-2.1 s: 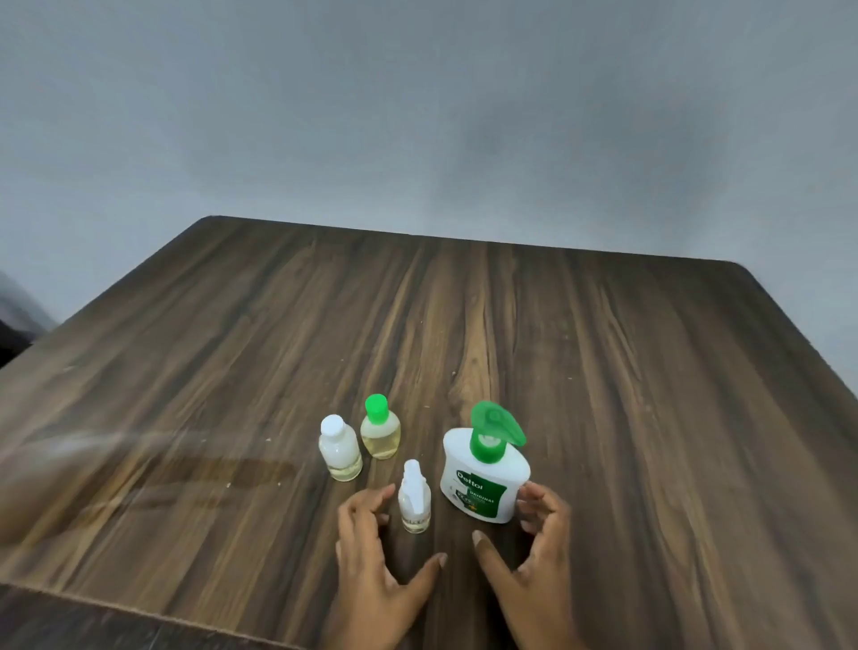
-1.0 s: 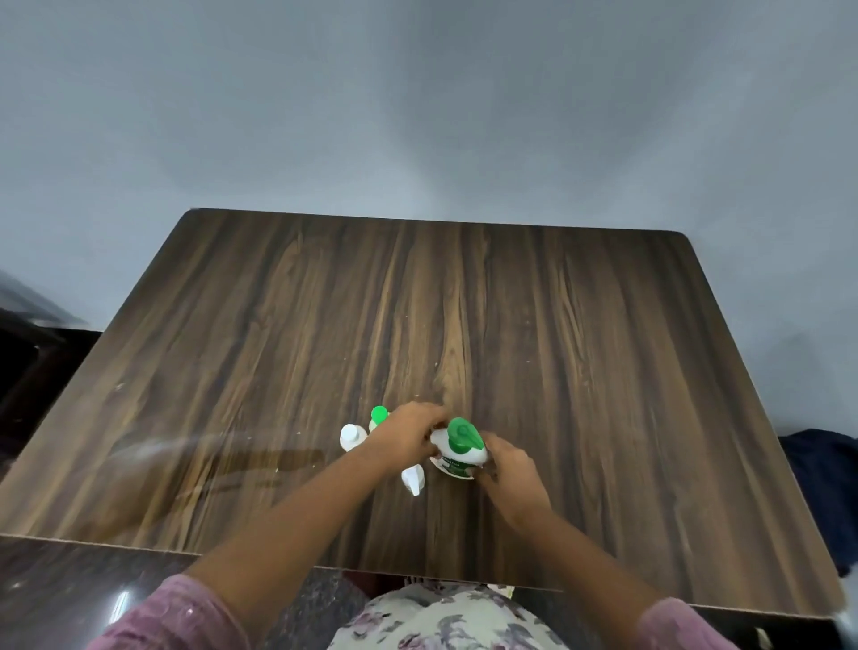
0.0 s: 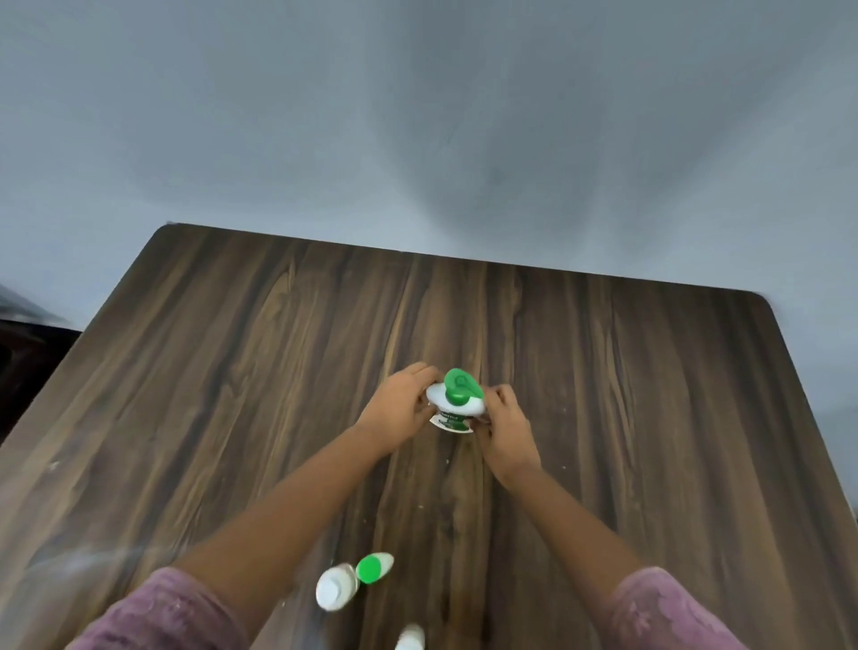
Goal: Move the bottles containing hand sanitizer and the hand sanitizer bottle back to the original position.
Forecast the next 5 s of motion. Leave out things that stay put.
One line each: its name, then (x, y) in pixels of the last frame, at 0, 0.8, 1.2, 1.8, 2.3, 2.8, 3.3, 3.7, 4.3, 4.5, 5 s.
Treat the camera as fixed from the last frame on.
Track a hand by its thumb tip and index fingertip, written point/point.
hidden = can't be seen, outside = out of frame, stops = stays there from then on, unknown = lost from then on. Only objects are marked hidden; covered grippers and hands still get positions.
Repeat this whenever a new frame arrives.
white Dettol bottle with green pump: (456, 403) (461, 255) (466, 240) stops
small clear bottle with white pump: (412, 639) (412, 639) (412, 639) (412, 639) (412, 639) (412, 639) (451, 609) (492, 477) (513, 305) (520, 280) (526, 258)
left hand: (435, 404)/(436, 390) (440, 253)/(447, 228) (448, 240)/(447, 225) (450, 261)/(441, 228) (394, 457)/(407, 437) outside/(410, 644) (431, 621)/(447, 609) (482, 491)/(491, 468) (499, 332)/(504, 311) (503, 313)/(510, 285) (510, 298)/(513, 263)
right hand: (479, 421)/(471, 397) (476, 266)/(483, 251) (479, 250)/(489, 238) (482, 272)/(502, 247) (476, 458)/(478, 438) outside/(437, 607) (455, 617)/(448, 594) (497, 493)/(489, 469) (508, 316)/(521, 310) (514, 293)/(527, 282) (517, 273)/(533, 270)

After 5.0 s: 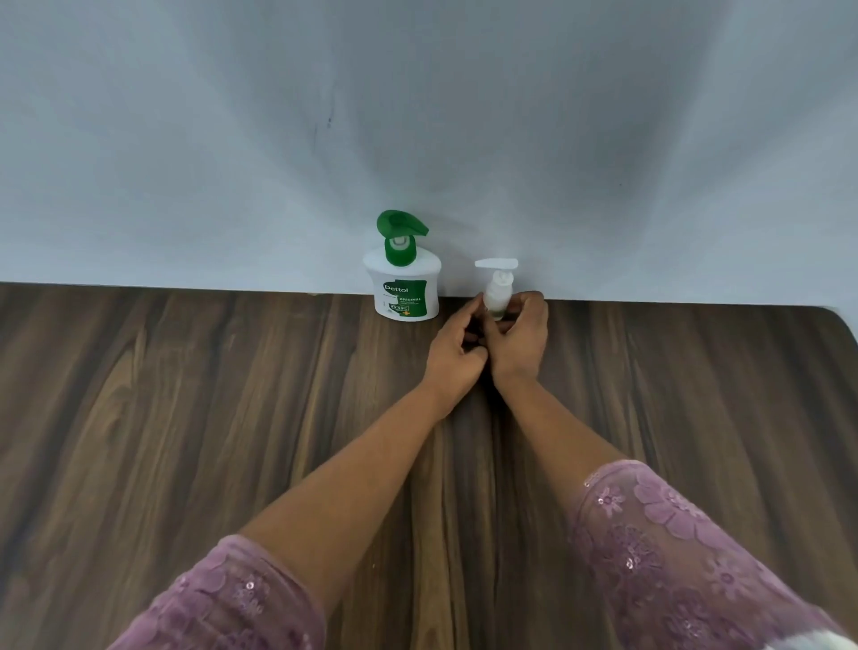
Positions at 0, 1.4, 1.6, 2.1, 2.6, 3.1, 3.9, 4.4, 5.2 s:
small bottle with green cap: outside outside outside outside outside (513, 444) (570, 292) stops
left hand: (478, 355)/(478, 298) outside outside outside outside (500, 466)/(503, 438) (555, 344)/(540, 298) (559, 345)/(546, 287) outside/(306, 607)
right hand: (486, 313)/(509, 306) outside outside outside outside (514, 466)/(522, 433) (561, 317)/(577, 298) (569, 316)/(595, 295) outside/(466, 641)

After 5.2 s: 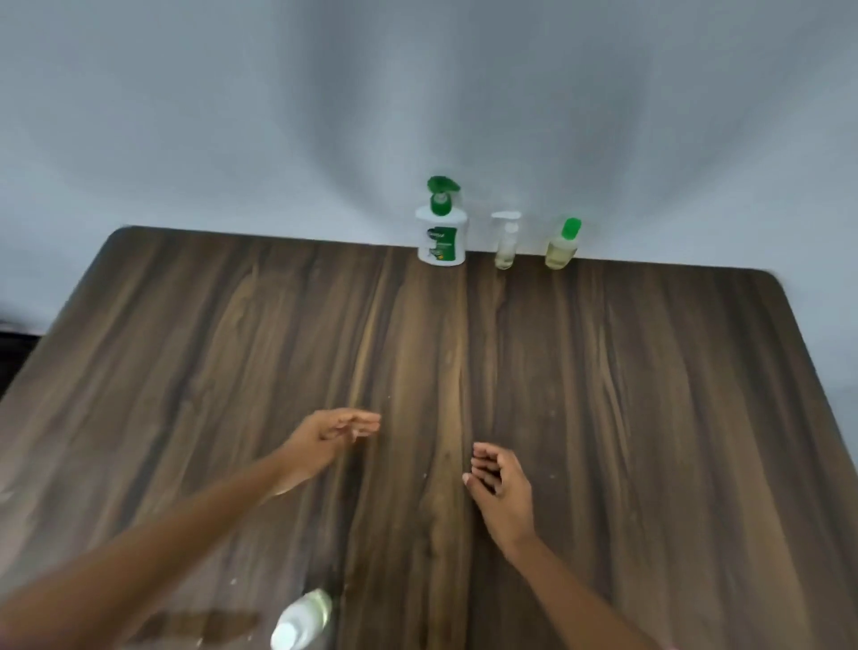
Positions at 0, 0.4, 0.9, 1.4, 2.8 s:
small bottle with white cap: (302, 620) (302, 620) (369, 551) (541, 382) (616, 251)
left hand: (373, 431)/(371, 420) outside/(272, 602) (354, 580)/(353, 558) (521, 409)/(525, 371) (600, 291)/(600, 247)
right hand: (466, 478)/(472, 450) (347, 636)/(333, 573) (362, 565)/(375, 535) (536, 398)/(553, 375) (605, 270)/(627, 254)

